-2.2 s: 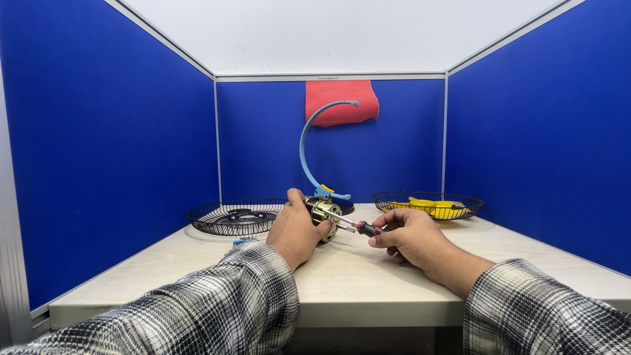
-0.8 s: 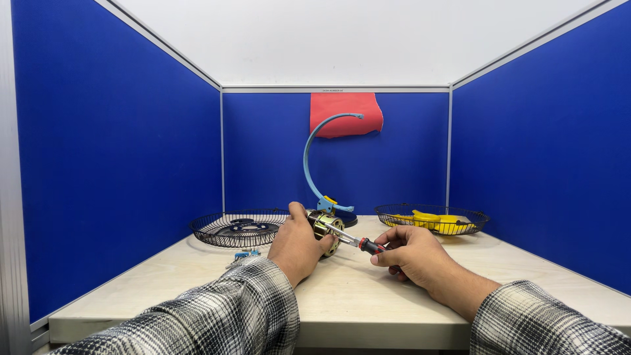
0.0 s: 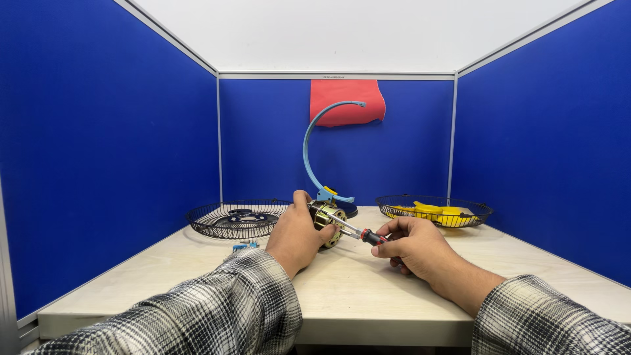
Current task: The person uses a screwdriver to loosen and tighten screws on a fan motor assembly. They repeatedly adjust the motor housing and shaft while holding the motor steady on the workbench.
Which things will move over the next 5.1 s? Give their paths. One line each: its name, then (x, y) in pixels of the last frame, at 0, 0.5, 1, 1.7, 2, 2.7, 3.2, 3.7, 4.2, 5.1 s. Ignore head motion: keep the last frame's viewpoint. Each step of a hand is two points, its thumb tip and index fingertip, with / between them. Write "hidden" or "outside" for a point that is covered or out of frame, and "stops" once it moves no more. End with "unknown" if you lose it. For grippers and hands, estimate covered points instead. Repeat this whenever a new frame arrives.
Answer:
red and black screwdriver: (367, 236) (367, 235) (384, 231) (433, 255) stops
brass-colored fan motor: (325, 222) (325, 222) (324, 223) (337, 226) (343, 233) stops
long silver bolt: hidden hidden hidden hidden (344, 217) (346, 218) (347, 216) (347, 216) (347, 214) (364, 215)
left hand: (334, 227)/(306, 203) (334, 227)/(305, 201) (335, 225)/(306, 208) (355, 232)/(324, 206) (351, 230)/(332, 211) (334, 213)/(330, 212) (336, 212)/(332, 212) (336, 215)/(333, 213) (336, 214)/(333, 212) (336, 209)/(331, 207)
right hand: (374, 253)/(378, 241) (372, 252)/(377, 241) (394, 248)/(399, 239) (366, 217)/(369, 210) (358, 218)/(358, 218) (359, 224)/(354, 219) (359, 228)/(356, 213) (360, 228)/(360, 222) (358, 226)/(357, 216) (368, 219)/(367, 217)

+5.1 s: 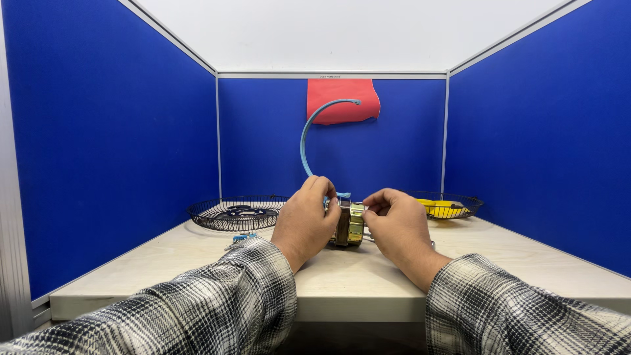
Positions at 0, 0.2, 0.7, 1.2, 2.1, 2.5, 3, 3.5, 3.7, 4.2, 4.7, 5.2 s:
long silver bolt: (362, 207) (359, 193) (353, 202) stops
left hand: (335, 201)/(330, 199) (342, 199)/(337, 196) (346, 200)/(342, 196) (348, 201)/(345, 199) (348, 207)/(353, 203) (341, 200)/(346, 201) (345, 202)/(345, 201) (348, 207)/(345, 204) stops
right hand: (366, 211)/(365, 209) (366, 198)/(362, 192) (361, 205)/(358, 209) (361, 205)/(357, 208) (360, 210)/(360, 212) stops

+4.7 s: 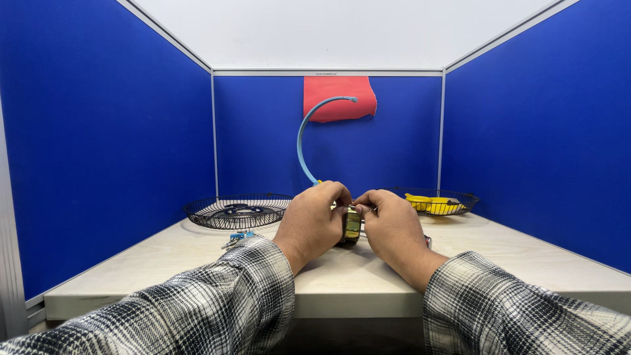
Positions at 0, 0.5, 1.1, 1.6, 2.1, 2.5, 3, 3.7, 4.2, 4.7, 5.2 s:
left hand: (343, 207)/(345, 204) (343, 204)/(346, 203) (342, 203)/(344, 202) (344, 205)/(344, 193) (345, 203)/(342, 187) (346, 206)/(341, 190) stops

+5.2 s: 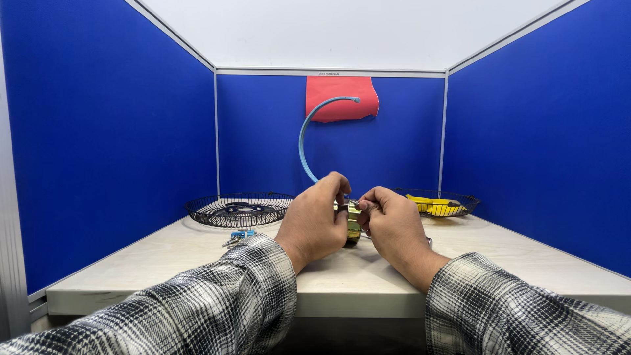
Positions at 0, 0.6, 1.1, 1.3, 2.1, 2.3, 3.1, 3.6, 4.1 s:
left hand: (345, 211)/(345, 193) (345, 210)/(344, 199) (344, 203)/(344, 202) (345, 203)/(345, 201) (347, 199)/(338, 180) (346, 204)/(338, 182) (346, 208)/(337, 181) (334, 200)/(332, 200) (260, 223)/(250, 232)
right hand: (365, 200)/(358, 211) (363, 201)/(356, 212) (359, 208)/(359, 212) (360, 206)/(358, 213) (360, 203)/(356, 212) (363, 202)/(358, 212) (361, 202)/(356, 211) (359, 200)/(361, 207) (360, 223)/(368, 213)

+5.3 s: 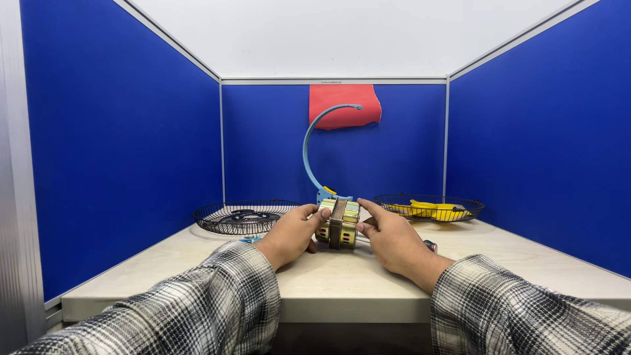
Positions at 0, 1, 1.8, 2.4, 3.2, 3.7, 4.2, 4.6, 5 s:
red and black screwdriver: (430, 247) (396, 225) (403, 235) (398, 237) (394, 236) (395, 238) (392, 236) (392, 235) (393, 224)
left hand: (328, 208)/(326, 214) (351, 218)/(332, 203) (342, 222)/(329, 211) (337, 224)/(326, 211) (357, 238)/(325, 204) stops
right hand: (358, 223)/(360, 200) (403, 225)/(395, 236) (408, 225)/(404, 248) (400, 227)/(391, 250) (392, 223)/(385, 249) (394, 225)/(387, 252) (389, 224)/(388, 249) (385, 229)/(388, 249) (400, 220)/(396, 217)

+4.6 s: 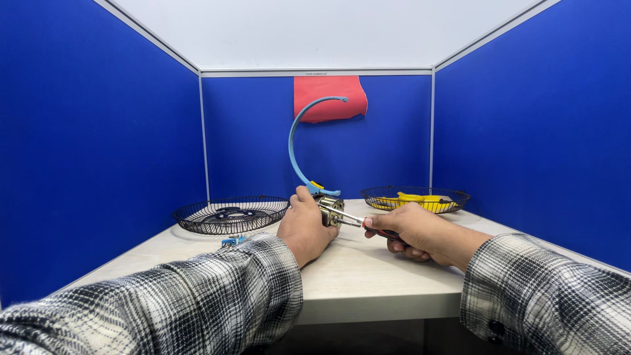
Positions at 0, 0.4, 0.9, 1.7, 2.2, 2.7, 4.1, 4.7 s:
red and black screwdriver: (373, 226) (374, 215) (372, 212) (377, 216) (380, 217) (384, 213) stops
left hand: (336, 233)/(306, 200) (337, 231)/(305, 199) (339, 232)/(304, 201) (343, 234)/(307, 201) (348, 230)/(309, 202) (346, 223)/(314, 202) (314, 201)/(310, 206) (308, 203)/(310, 211)
right hand: (366, 220)/(370, 241) (382, 212)/(377, 209) (385, 205)/(391, 197) (389, 221)/(393, 212) (397, 208)/(402, 219) (414, 199)/(403, 217) (408, 204)/(409, 216) (406, 211)/(406, 217)

